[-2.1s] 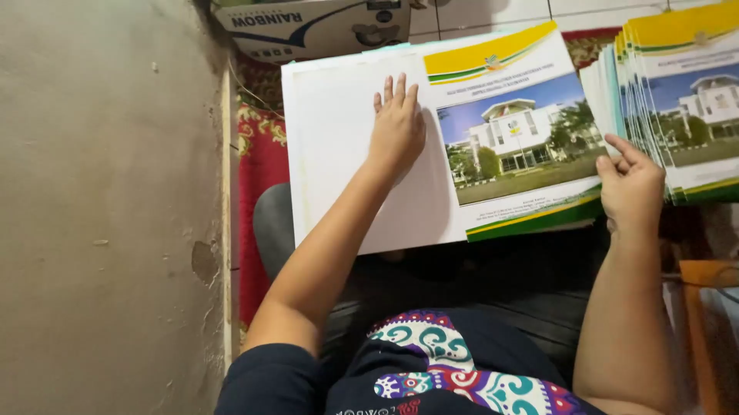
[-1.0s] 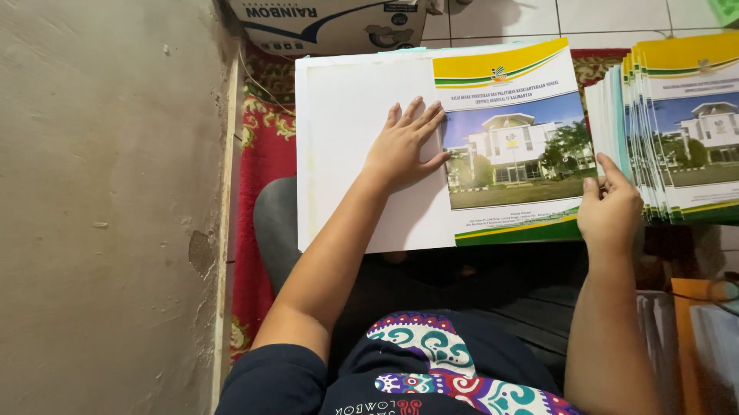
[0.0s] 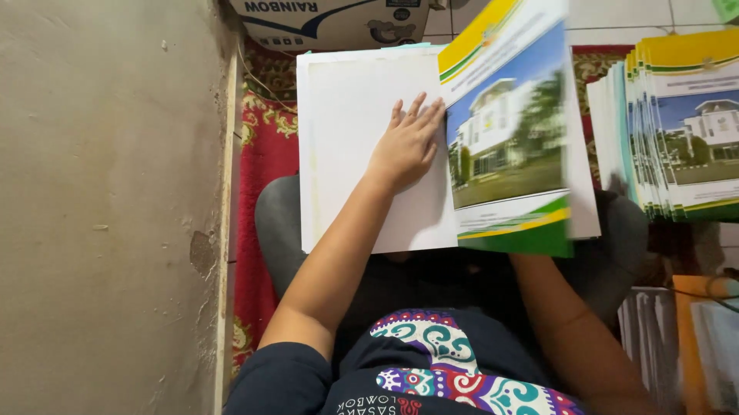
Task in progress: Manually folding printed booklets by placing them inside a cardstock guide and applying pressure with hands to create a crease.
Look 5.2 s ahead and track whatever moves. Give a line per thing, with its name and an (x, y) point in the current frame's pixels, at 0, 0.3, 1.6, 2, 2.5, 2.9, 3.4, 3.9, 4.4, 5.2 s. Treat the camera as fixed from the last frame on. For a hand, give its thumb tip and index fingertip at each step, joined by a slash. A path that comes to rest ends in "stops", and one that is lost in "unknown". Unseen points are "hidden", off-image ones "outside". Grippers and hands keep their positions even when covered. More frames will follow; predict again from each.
yellow and green printed booklet: (508, 133) (452, 155) (444, 153) stops
left hand: (433, 142)/(444, 107) (264, 99)/(295, 63) (422, 117)/(418, 81) (424, 117)/(417, 81) (422, 120)/(421, 79) (426, 113)/(420, 82) (418, 117)/(418, 78) (422, 107)/(412, 79) (419, 115)/(415, 78) (418, 115)/(416, 78)
right hand: (506, 178)/(507, 154) (448, 195)/(440, 168) (440, 174)/(442, 135) (431, 114)/(438, 80) (439, 152)/(437, 117) (430, 104)/(431, 71) (431, 146)/(436, 110) (424, 89)/(436, 50) (436, 172)/(436, 133) (433, 150)/(434, 113)

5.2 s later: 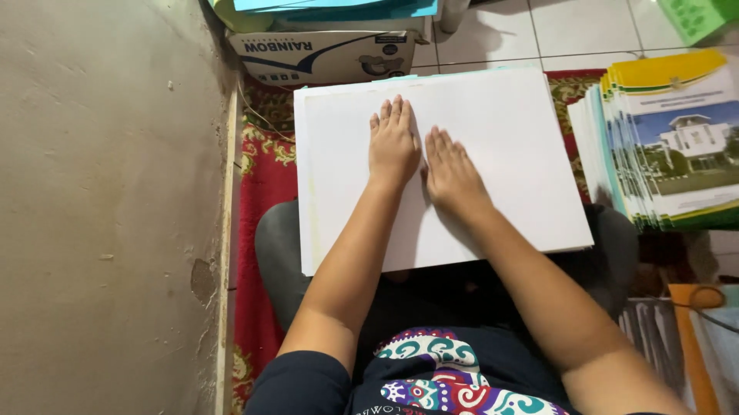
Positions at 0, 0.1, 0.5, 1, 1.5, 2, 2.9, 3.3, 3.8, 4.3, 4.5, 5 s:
left hand: (410, 136)/(406, 102) (409, 136)/(405, 102) (409, 133)/(404, 99) (410, 133)/(405, 100) (459, 215)/(453, 181) (447, 110)/(428, 80) (448, 107)/(436, 77) (431, 157)/(428, 123) (425, 155)/(419, 119) (422, 154)/(418, 119) stops
right hand: (426, 169)/(425, 134) (429, 194)/(431, 159) (418, 139)/(419, 107) (474, 132)/(489, 103) (479, 147)/(491, 118) (478, 147)/(497, 117) (480, 150)/(499, 118) (475, 154)/(493, 121) (433, 159)/(429, 126) (430, 162)/(429, 128) (439, 228)/(438, 191) (426, 122)/(424, 90)

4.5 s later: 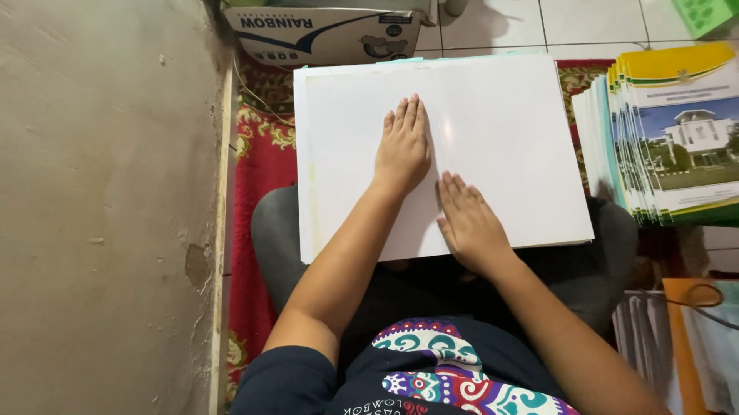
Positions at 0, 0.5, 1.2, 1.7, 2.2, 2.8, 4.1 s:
yellow and green printed booklet: (689, 133) (689, 133) (689, 133) (689, 133) (689, 133) (689, 133) (697, 145)
left hand: (420, 141)/(420, 104) (422, 140)/(418, 106) (441, 159)/(435, 125) (451, 134)/(441, 103) (460, 143)/(450, 109) (456, 120)/(439, 89) (462, 127)/(447, 94)
right hand: (439, 219)/(439, 181) (428, 109)/(427, 76) (493, 136)/(514, 106) (489, 137)/(507, 109) (491, 139)/(510, 110) (492, 138)/(510, 110) (645, 204)/(666, 188)

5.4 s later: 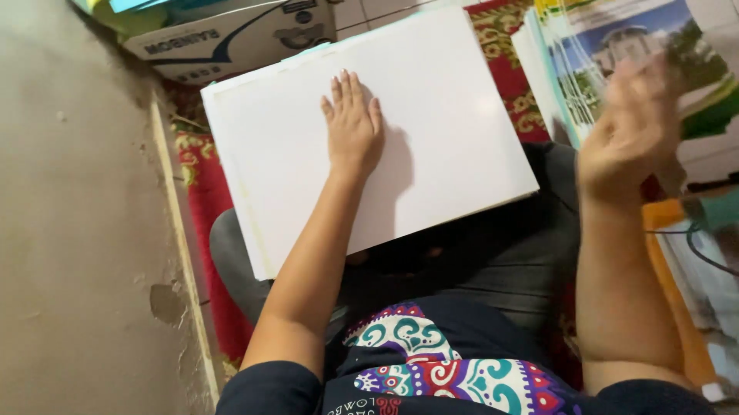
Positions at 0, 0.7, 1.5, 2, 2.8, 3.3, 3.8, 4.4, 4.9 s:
yellow and green printed booklet: (633, 52) (429, 117) (425, 119) (423, 114) (345, 149) (362, 146) stops
left hand: (374, 102)/(350, 75) (357, 119)/(350, 93) (380, 171)/(354, 120) (384, 174)/(360, 119) (195, 160)/(189, 128) (337, 117)/(318, 89) (341, 121)/(324, 90) stops
right hand: (619, 80)/(619, 63) (521, 133)/(518, 122) (498, 135)/(510, 104) (575, 83)/(499, 90) (362, 178)/(356, 144) (368, 176)/(359, 153) (364, 120)/(345, 90) (373, 132)/(353, 102) (370, 141)/(349, 110)

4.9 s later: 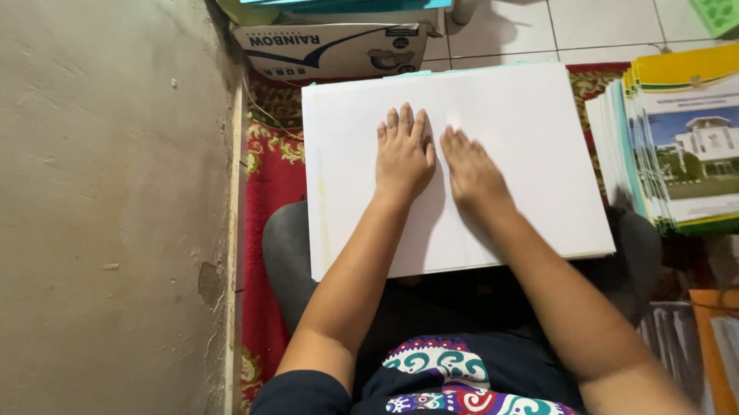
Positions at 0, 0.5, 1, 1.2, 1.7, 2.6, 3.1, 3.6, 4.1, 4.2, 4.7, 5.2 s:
left hand: (431, 144)/(422, 113) (429, 143)/(421, 111) (428, 143)/(417, 112) (428, 143)/(418, 113) (429, 147)/(420, 115) (428, 144)/(419, 112) (425, 144)/(413, 112) (470, 221)/(464, 186) (458, 106)/(446, 76) (458, 99)/(445, 69) (446, 157)/(448, 124) (439, 143)/(426, 115)
right hand: (454, 169)/(442, 136) (452, 153)/(438, 125) (450, 162)/(433, 129) (463, 232)/(444, 197) (445, 120)/(429, 93) (439, 156)/(439, 122) (481, 114)/(507, 78) (493, 158)/(515, 126) (491, 157)/(513, 128) (494, 158)/(520, 126) (471, 173)/(481, 137) (429, 119)/(434, 85)

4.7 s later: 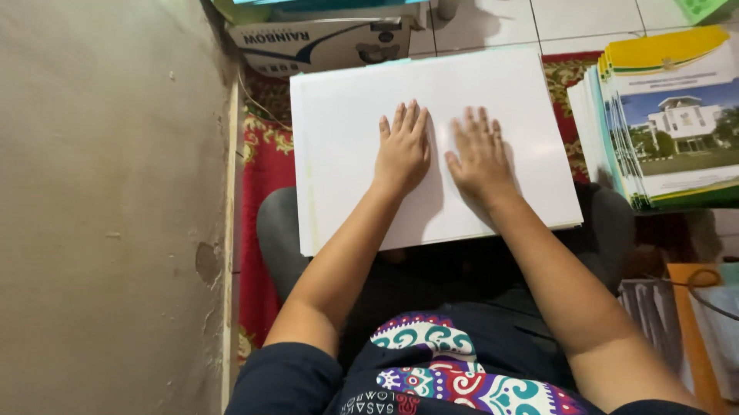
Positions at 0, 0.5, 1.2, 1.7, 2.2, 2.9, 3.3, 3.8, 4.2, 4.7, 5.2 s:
left hand: (424, 141)/(424, 110) (416, 127)/(404, 103) (421, 132)/(407, 110) (404, 134)/(392, 103) (401, 133)/(386, 102) (399, 134)/(387, 101) (428, 147)/(419, 116) (442, 136)/(428, 108) (453, 135)/(442, 99) (468, 334)/(462, 330) (489, 253)/(481, 257)
right hand: (449, 155)/(457, 121) (411, 109)/(413, 77) (425, 166)/(423, 130) (409, 95)/(416, 66) (427, 197)/(427, 161) (466, 82)/(490, 51) (487, 133)/(511, 106) (483, 133)/(508, 104) (489, 131)/(514, 105) (525, 284)/(520, 257) (619, 177)/(615, 191)

